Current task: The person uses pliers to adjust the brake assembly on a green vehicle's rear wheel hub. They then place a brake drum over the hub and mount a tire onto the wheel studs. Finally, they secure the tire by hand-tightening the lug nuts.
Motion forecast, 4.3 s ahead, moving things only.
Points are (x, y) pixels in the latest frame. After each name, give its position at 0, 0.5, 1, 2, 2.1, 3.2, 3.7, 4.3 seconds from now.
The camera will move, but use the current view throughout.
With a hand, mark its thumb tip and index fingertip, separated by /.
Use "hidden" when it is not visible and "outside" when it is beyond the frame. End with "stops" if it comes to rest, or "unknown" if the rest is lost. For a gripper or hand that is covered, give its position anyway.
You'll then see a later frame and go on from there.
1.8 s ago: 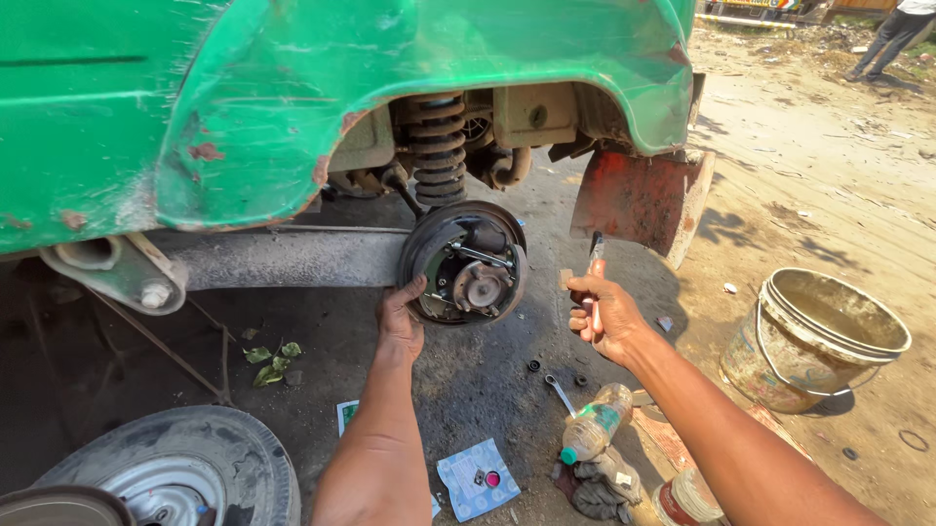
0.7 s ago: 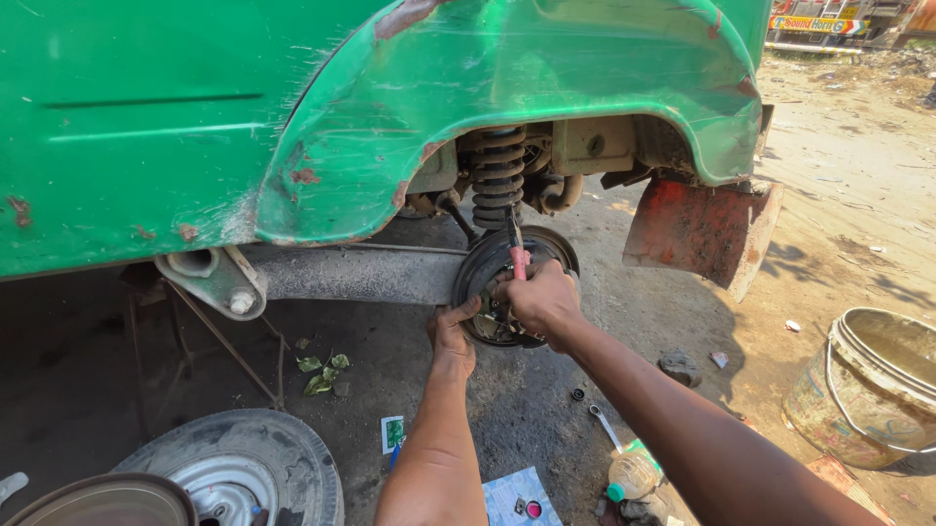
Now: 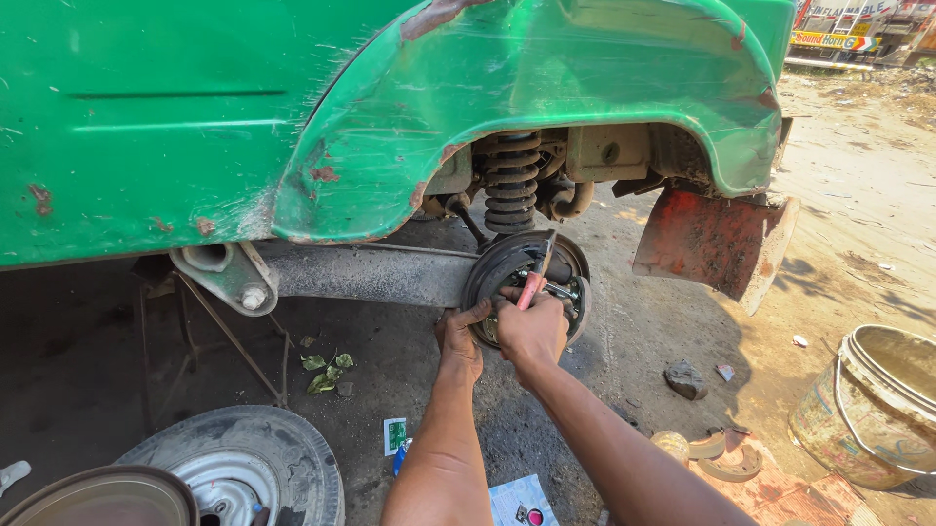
red-handled pliers: (535, 278) (532, 279) (538, 276) (535, 279) (535, 278) (531, 290) (545, 297) (509, 288)
right hand: (500, 299)/(503, 295) (495, 303)/(505, 305) (506, 281)/(520, 295) (521, 269)/(500, 290) (520, 274)/(499, 291) (521, 290)/(529, 289) (532, 349)/(528, 311) (500, 328)/(491, 329)

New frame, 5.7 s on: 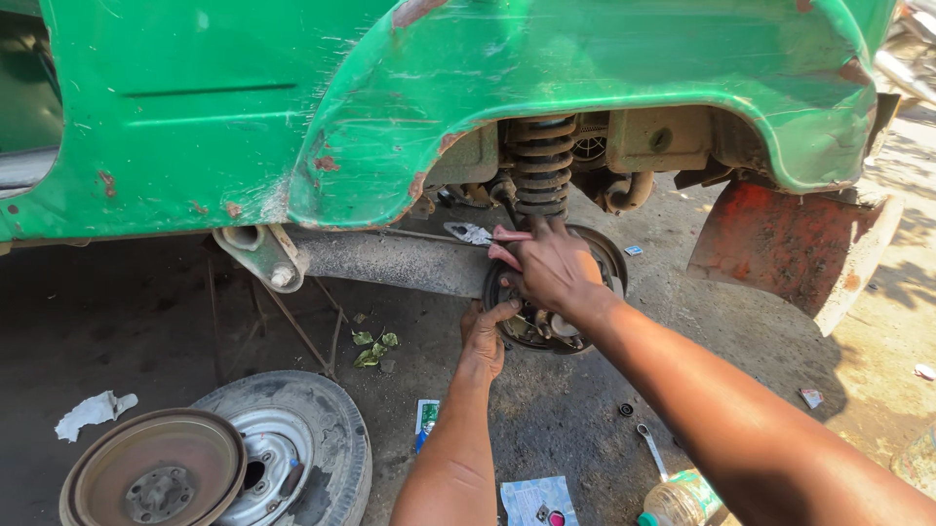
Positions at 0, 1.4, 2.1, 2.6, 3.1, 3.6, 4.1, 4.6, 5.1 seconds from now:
red-handled pliers: (494, 240) (507, 272) (524, 271) (513, 281) (504, 274) (510, 269) (554, 262) (542, 344) (534, 332)
right hand: (504, 279)/(517, 247) (523, 300)/(539, 285) (523, 299)/(543, 286) (509, 308)/(532, 292) (512, 300)/(528, 281) (530, 304)/(540, 277) (549, 312)/(542, 298) (545, 367)/(560, 366) (536, 350)/(559, 357)

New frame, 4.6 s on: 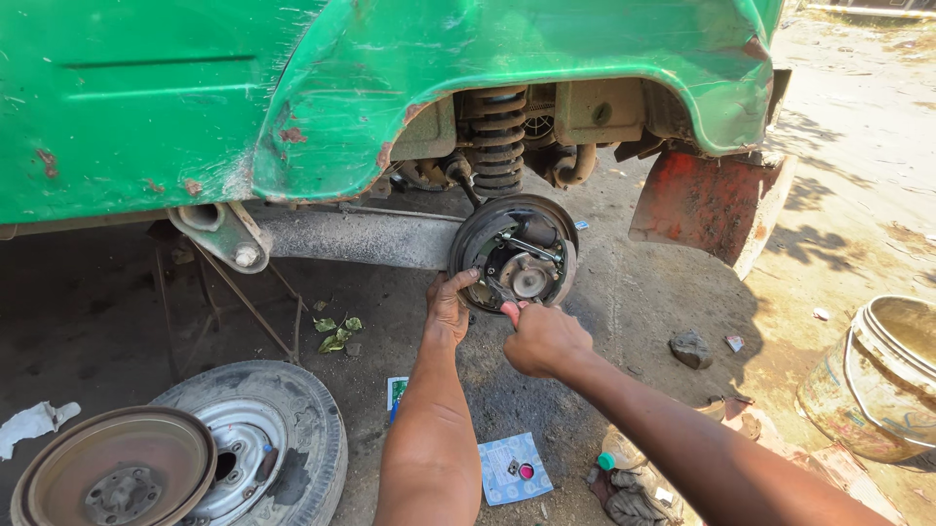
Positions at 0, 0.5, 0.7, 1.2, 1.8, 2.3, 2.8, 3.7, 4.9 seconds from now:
red-handled pliers: (507, 304) (500, 294) (504, 283) (493, 280) (487, 285) (482, 283) (481, 286) (495, 285) (508, 315)
left hand: (472, 276)/(465, 260) (472, 276)/(465, 257) (471, 276)/(464, 256) (476, 277)/(465, 255) (476, 279)/(467, 261) (472, 282)/(466, 259) (472, 280)/(470, 256) (473, 280)/(475, 271) (444, 299)/(430, 288)
right hand: (512, 323)/(525, 323) (503, 309)/(524, 315) (504, 293)/(524, 304) (504, 307)/(514, 305) (495, 333)/(502, 299) (472, 311)/(491, 308) (476, 318)/(486, 320) (508, 322)/(519, 308) (513, 340)/(490, 321)

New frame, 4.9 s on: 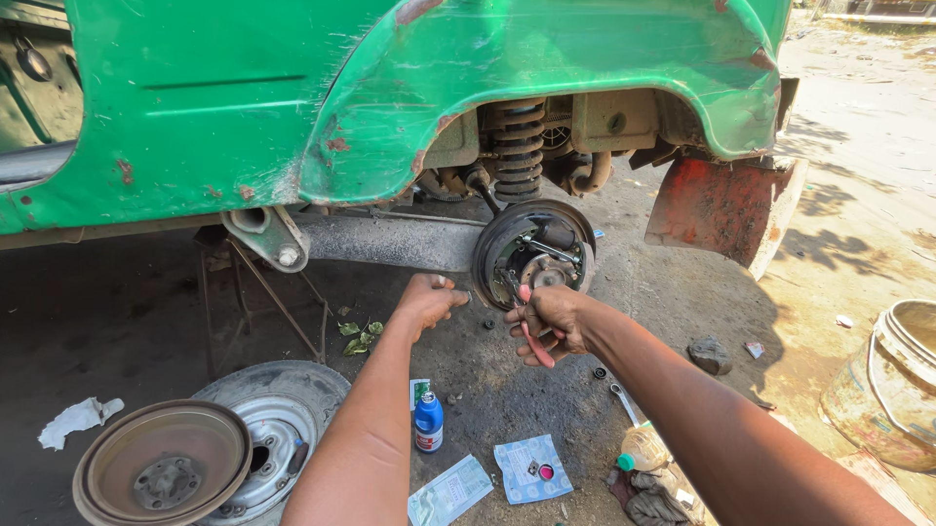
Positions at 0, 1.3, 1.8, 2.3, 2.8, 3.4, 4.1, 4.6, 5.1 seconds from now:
red-handled pliers: (526, 313) (520, 302) (525, 302) (524, 300) (527, 311) (503, 352) (567, 369) (649, 245) (608, 244)
left hand: (466, 299)/(452, 290) (427, 309)/(416, 306) (433, 311)/(426, 309) (438, 312)/(430, 310) (439, 306)/(431, 304) (419, 295)/(410, 291) (436, 317)/(423, 319) (531, 308)/(537, 325) (537, 308)/(540, 303)
right hand: (532, 336)/(509, 319) (522, 326)/(502, 313) (533, 324)/(510, 311) (523, 313)/(504, 307) (518, 297)/(520, 329) (497, 357)/(508, 370) (561, 372)/(581, 385) (614, 250)/(638, 275) (582, 242)/(591, 247)

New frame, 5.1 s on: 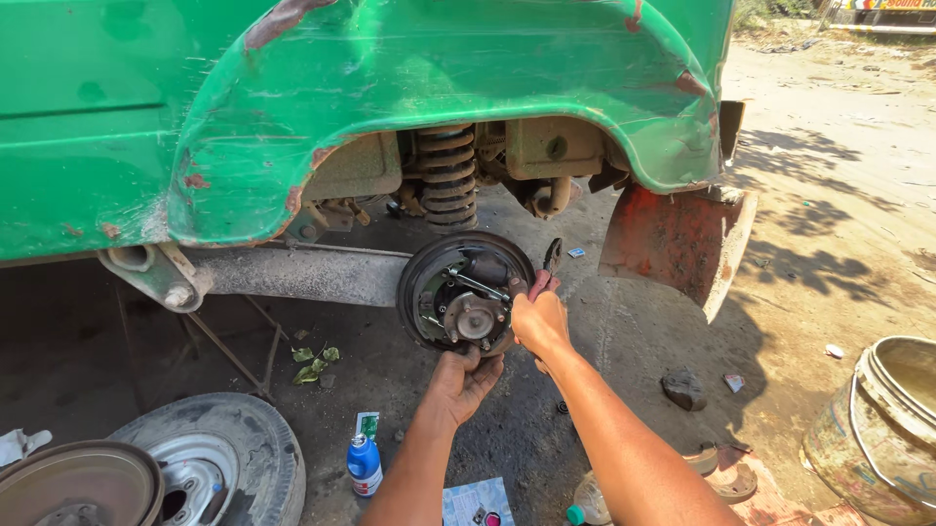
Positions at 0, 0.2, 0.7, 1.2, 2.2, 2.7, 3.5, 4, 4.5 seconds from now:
red-handled pliers: (546, 279) (545, 282) (544, 275) (534, 275) (533, 267) (533, 271) (526, 269) (525, 273) (545, 299)
left hand: (478, 345)/(485, 339) (474, 351)/(482, 344) (484, 352)/(483, 339) (476, 346)/(476, 336) (475, 346)/(474, 333) (480, 346)/(478, 336) (488, 348)/(484, 332) (491, 352)/(474, 336) (497, 348)/(461, 355)
right hand: (514, 278)/(530, 281) (515, 279)/(541, 279) (519, 279)/(516, 310) (505, 303)/(518, 317) (508, 304)/(524, 315) (510, 309)/(525, 311) (508, 307)/(535, 288) (510, 313)/(531, 280) (525, 333)/(540, 328)

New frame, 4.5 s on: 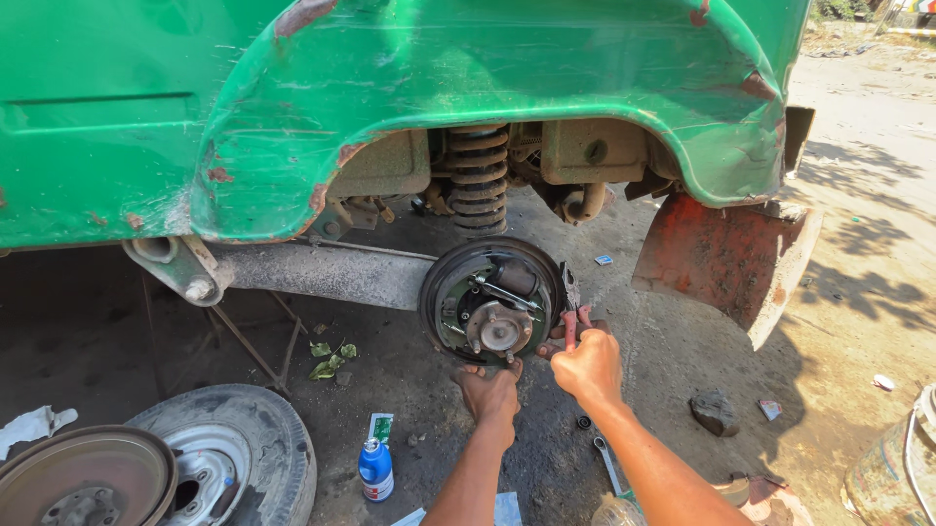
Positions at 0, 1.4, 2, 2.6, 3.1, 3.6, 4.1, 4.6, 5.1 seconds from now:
red-handled pliers: (573, 314) (569, 314) (571, 313) (569, 372) (537, 399) (574, 378) (584, 301) (572, 294) (575, 293)
left hand: (519, 362)/(482, 367) (519, 359)/(499, 382) (549, 333)/(569, 279) (549, 346)/(557, 291) (545, 342)/(553, 292) (540, 343)/(551, 274) (546, 342)/(544, 251) (545, 327)/(546, 255) (545, 337)/(546, 243)
right hand: (550, 349)/(566, 345) (531, 338)/(559, 334) (536, 340)/(560, 338) (553, 388)/(565, 389) (563, 432)/(549, 428) (574, 405)/(581, 408) (552, 306)/(562, 327) (554, 308)/(551, 323) (549, 306)/(557, 329)

